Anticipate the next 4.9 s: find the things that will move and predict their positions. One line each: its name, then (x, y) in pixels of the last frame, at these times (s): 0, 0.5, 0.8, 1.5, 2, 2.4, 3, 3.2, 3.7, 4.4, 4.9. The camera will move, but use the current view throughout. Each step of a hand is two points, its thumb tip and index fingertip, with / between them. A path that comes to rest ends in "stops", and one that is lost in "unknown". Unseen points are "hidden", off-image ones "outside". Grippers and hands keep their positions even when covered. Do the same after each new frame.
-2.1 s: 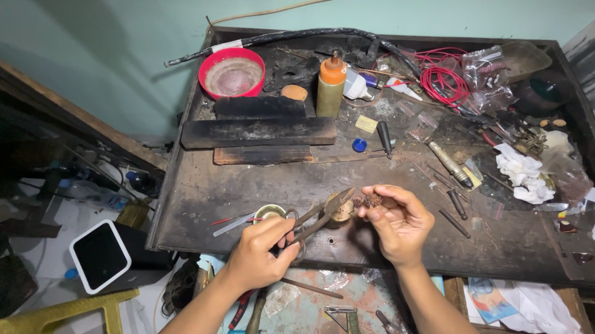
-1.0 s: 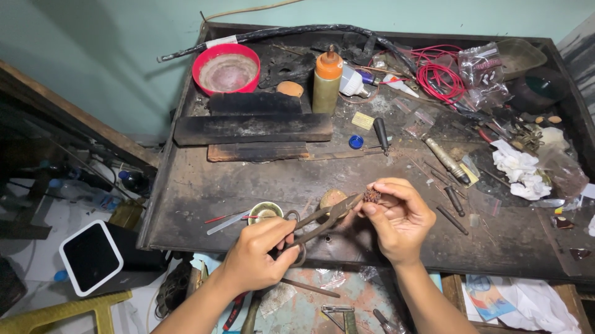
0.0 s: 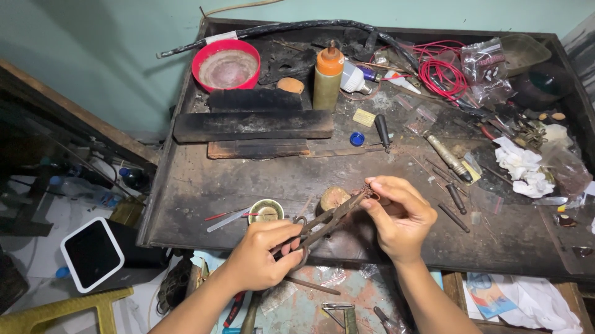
left hand: (303, 250)/(298, 247) (300, 250)/(283, 256) (303, 248)/(282, 257) (302, 251)/(287, 255) (302, 251)/(291, 253) (301, 251)/(286, 255) (300, 249)/(281, 256) (298, 248)/(291, 255) (301, 250)/(286, 257) (300, 248)/(296, 248) (301, 247)/(297, 244)
right hand: (363, 199)/(372, 189) (362, 198)/(372, 190) (364, 196)/(373, 189) (366, 199)/(375, 189) (365, 198)/(373, 190) (361, 199)/(371, 193) (361, 198)/(371, 192) (361, 196)/(369, 191) (374, 200)/(391, 189) (365, 200)/(377, 180) (361, 201)/(382, 179)

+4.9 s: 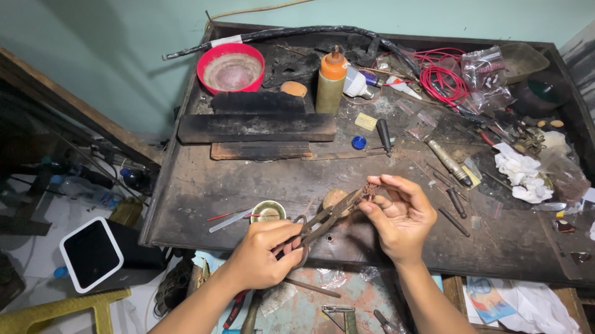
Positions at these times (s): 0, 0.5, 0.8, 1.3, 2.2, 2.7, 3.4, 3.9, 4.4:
rusty metal shears: (324, 221) (325, 220) (324, 220) (325, 221) (318, 217) (319, 217) (319, 216) (326, 226) (301, 286)
left hand: (303, 248)/(300, 244) (303, 246)/(299, 243) (303, 246)/(301, 241) (302, 246)/(296, 245) (298, 243)/(302, 225) (298, 243)/(302, 227) (298, 243)/(301, 225) (296, 252)/(290, 253) (276, 290)/(278, 287)
right hand: (363, 203)/(384, 181) (363, 202)/(380, 188) (369, 201)/(376, 188) (369, 198)/(386, 184) (367, 202)/(388, 189) (367, 202)/(390, 188) (371, 198)/(380, 187) (374, 193)/(385, 181) (367, 186)/(378, 177)

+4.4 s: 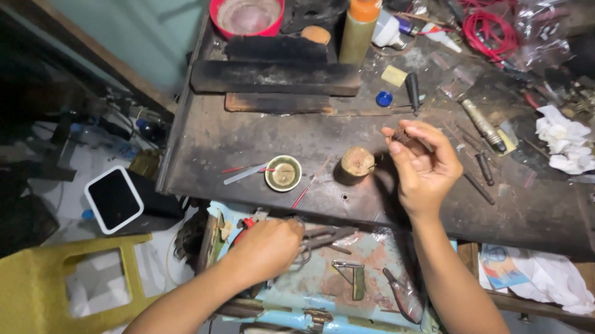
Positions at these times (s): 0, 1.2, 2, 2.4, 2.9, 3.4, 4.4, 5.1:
ornate copper ring: (401, 136) (394, 144) stops
small red-handled pliers: hidden hidden hidden (329, 163) (366, 161) stops
left hand: (289, 243)/(291, 240) (278, 229)/(271, 226) (284, 238)/(289, 235) (330, 175)/(346, 159) (357, 167)/(384, 144) (354, 168)/(384, 142) (351, 164)/(381, 142) (350, 165)/(380, 144)
right hand: (394, 143)/(408, 134) (388, 150)/(402, 142) (389, 158)/(400, 145) (383, 161)/(395, 142) (389, 154)/(402, 142) (387, 153)/(402, 142) (387, 152)/(399, 143) (385, 155)/(397, 143)

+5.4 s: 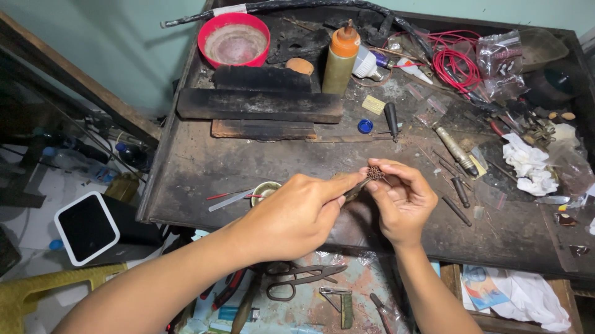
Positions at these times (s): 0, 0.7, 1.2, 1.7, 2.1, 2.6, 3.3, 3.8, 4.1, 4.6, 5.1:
right hand: (371, 181)/(382, 172) (367, 184)/(382, 177) (366, 184)/(381, 178) (366, 185)/(381, 179) (372, 183)/(386, 178) (370, 183)/(387, 178) (368, 184)/(384, 181) (366, 184)/(381, 182) (365, 186)/(379, 183) (364, 188)/(378, 184) (368, 189)/(382, 180)

